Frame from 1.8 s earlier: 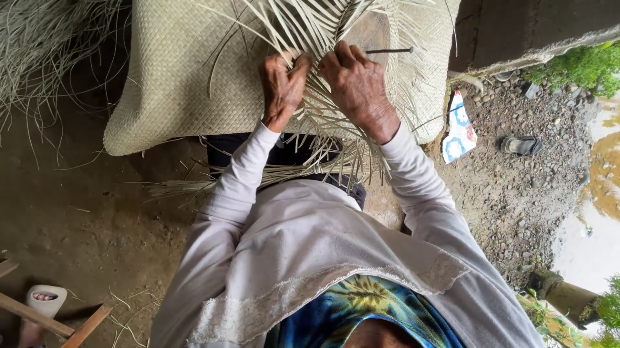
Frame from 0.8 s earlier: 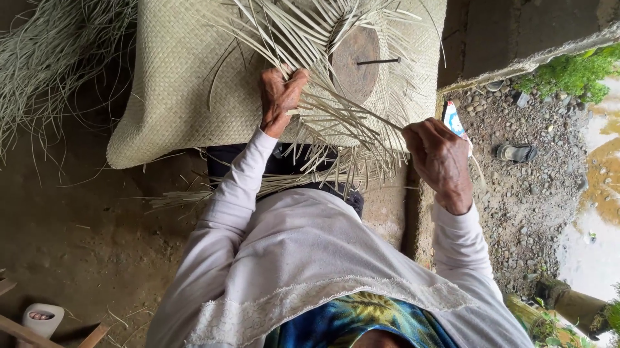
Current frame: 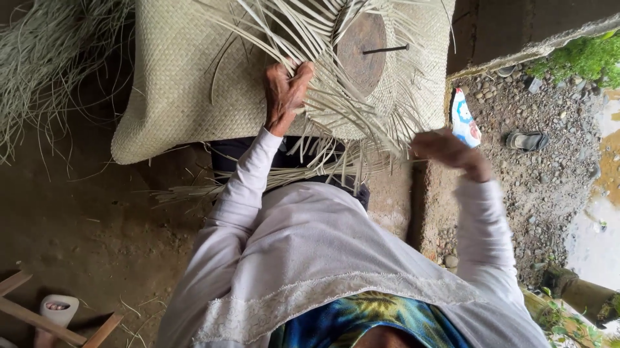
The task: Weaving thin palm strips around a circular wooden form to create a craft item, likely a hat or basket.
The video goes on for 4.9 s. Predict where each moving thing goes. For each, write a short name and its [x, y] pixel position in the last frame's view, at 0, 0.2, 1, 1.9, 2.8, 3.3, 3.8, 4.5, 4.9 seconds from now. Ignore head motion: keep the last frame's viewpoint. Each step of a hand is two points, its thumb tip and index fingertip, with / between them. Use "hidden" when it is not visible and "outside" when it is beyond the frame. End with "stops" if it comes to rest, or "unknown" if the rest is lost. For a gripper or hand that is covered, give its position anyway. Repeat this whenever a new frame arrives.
palm weaving with loose strip ends: [320, 56] [319, 55] [311, 58] [300, 68] [299, 70] stops
left hand: [297, 66]/[300, 73] [301, 71]/[286, 90] [256, 115]/[250, 124] [291, 91]/[288, 89] [283, 102]/[289, 101] [293, 91]/[289, 96] [288, 87]/[292, 90] [289, 86]/[292, 88] [298, 86]/[295, 88]
right hand: [434, 133]/[442, 128] [557, 41]/[536, 42] [349, 50]/[337, 58] [297, 79]/[297, 81] [308, 65]/[307, 42] [290, 87]/[294, 83] [295, 91]/[287, 85] [288, 81]/[278, 64] [288, 66]/[288, 67]

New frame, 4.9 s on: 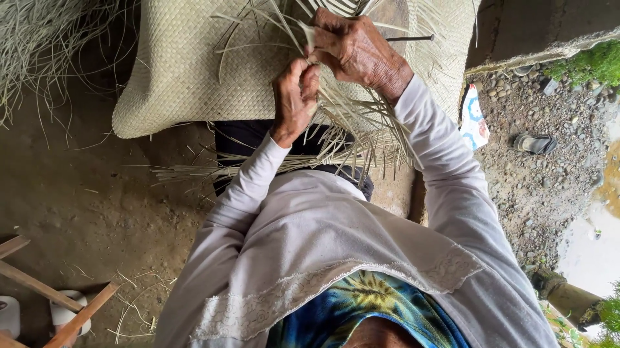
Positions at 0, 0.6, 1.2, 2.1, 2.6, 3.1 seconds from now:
palm weaving with loose strip ends: [316, 54] [316, 51] [323, 46] [332, 52] [331, 44] [320, 29]
left hand: [315, 69]/[311, 72] [312, 63]/[313, 59] [310, 54]/[305, 69] [313, 57]/[313, 73] [311, 54]/[313, 67] [242, 54]/[242, 56]
right hand: [308, 47]/[309, 48] [310, 38]/[314, 41] [330, 62]/[337, 61] [437, 112]/[435, 128] [420, 159]/[415, 159] [545, 44]/[534, 45]

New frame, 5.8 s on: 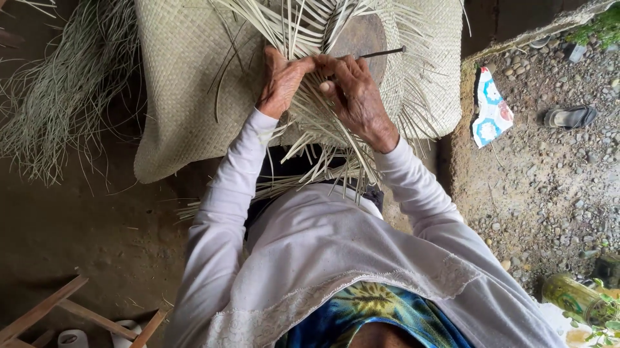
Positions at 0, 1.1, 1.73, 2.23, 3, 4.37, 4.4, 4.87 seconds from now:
palm weaving with loose strip ends: [312, 48] [298, 70] [300, 80] [295, 78] [288, 86] [279, 89] [280, 89] [281, 84]
left hand: [286, 57]/[322, 59] [266, 94]/[280, 93] [284, 107]/[282, 108] [282, 105]/[283, 107] [264, 121]/[272, 107] [276, 103]/[276, 118] [279, 102]/[279, 114] [285, 99]/[278, 102]
right hand: [322, 88]/[316, 61] [258, 149]/[251, 147] [349, 89]/[334, 50] [306, 54]/[316, 44] [286, 99]/[273, 97] [277, 109]/[281, 111] [276, 106]/[279, 107] [273, 97]/[281, 79]

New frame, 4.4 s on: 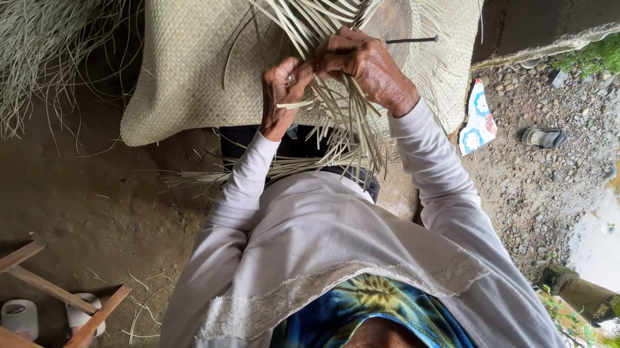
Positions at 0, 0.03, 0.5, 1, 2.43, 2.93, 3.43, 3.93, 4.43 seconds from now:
palm weaving with loose strip ends: [316, 52] [315, 52] [315, 48] [319, 47] [323, 46] [325, 43] [323, 43] [326, 41] [327, 37]
left hand: [310, 66]/[305, 83] [312, 66]/[307, 81] [317, 65]/[308, 68] [316, 61]/[318, 68] [325, 65]/[324, 58] [321, 59]/[321, 63] [328, 55]/[322, 54] [325, 61]/[300, 46] [325, 47]/[329, 46]
right hand: [315, 72]/[317, 75] [313, 68]/[316, 70] [306, 60]/[319, 42] [323, 46]/[318, 56] [324, 50]/[327, 58] [318, 38]/[328, 34] [328, 39]/[331, 43] [328, 46]/[334, 44] [339, 52]/[340, 46]

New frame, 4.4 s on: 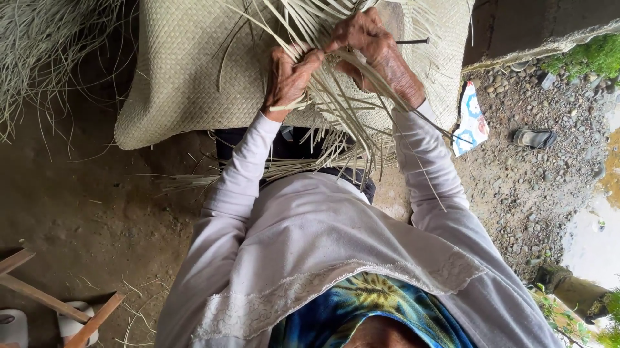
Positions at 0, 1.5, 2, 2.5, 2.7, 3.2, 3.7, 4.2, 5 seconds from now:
palm weaving with loose strip ends: [318, 43] [322, 41] [321, 37] [324, 38] [321, 34] [324, 36] [332, 34] stops
left hand: [317, 52]/[320, 51] [299, 59]/[318, 52] [322, 56]/[314, 57] [324, 56]/[316, 49] [323, 58]/[326, 48] [307, 40]/[329, 38] [308, 30]/[321, 27] [327, 42]/[316, 51] [321, 44]/[332, 30]
right hand: [329, 57]/[330, 52] [335, 58]/[338, 54] [321, 35]/[342, 25] [328, 28]/[337, 28] [324, 29]/[338, 25] [332, 28]/[336, 20] [340, 42]/[348, 44] [335, 25]/[345, 21] [345, 38]/[345, 32]

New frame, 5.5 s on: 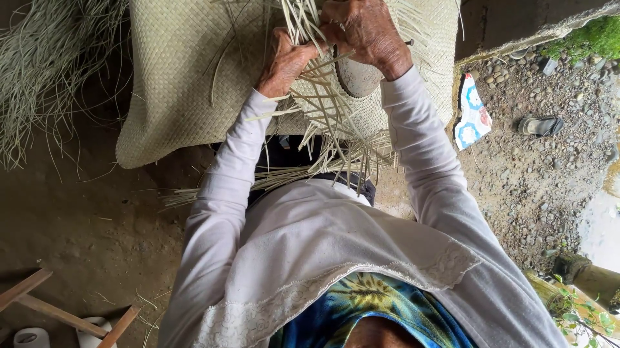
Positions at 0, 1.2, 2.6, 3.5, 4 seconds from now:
left hand: [331, 54]/[300, 37] [306, 58]/[295, 53] [316, 53]/[285, 30] [297, 61]/[295, 15] [304, 50]/[279, 15]
right hand: [330, 27]/[328, 28] [324, 39]/[326, 33] [322, 12]/[327, 18] [349, 24]/[350, 17] [356, 34]/[349, 31]

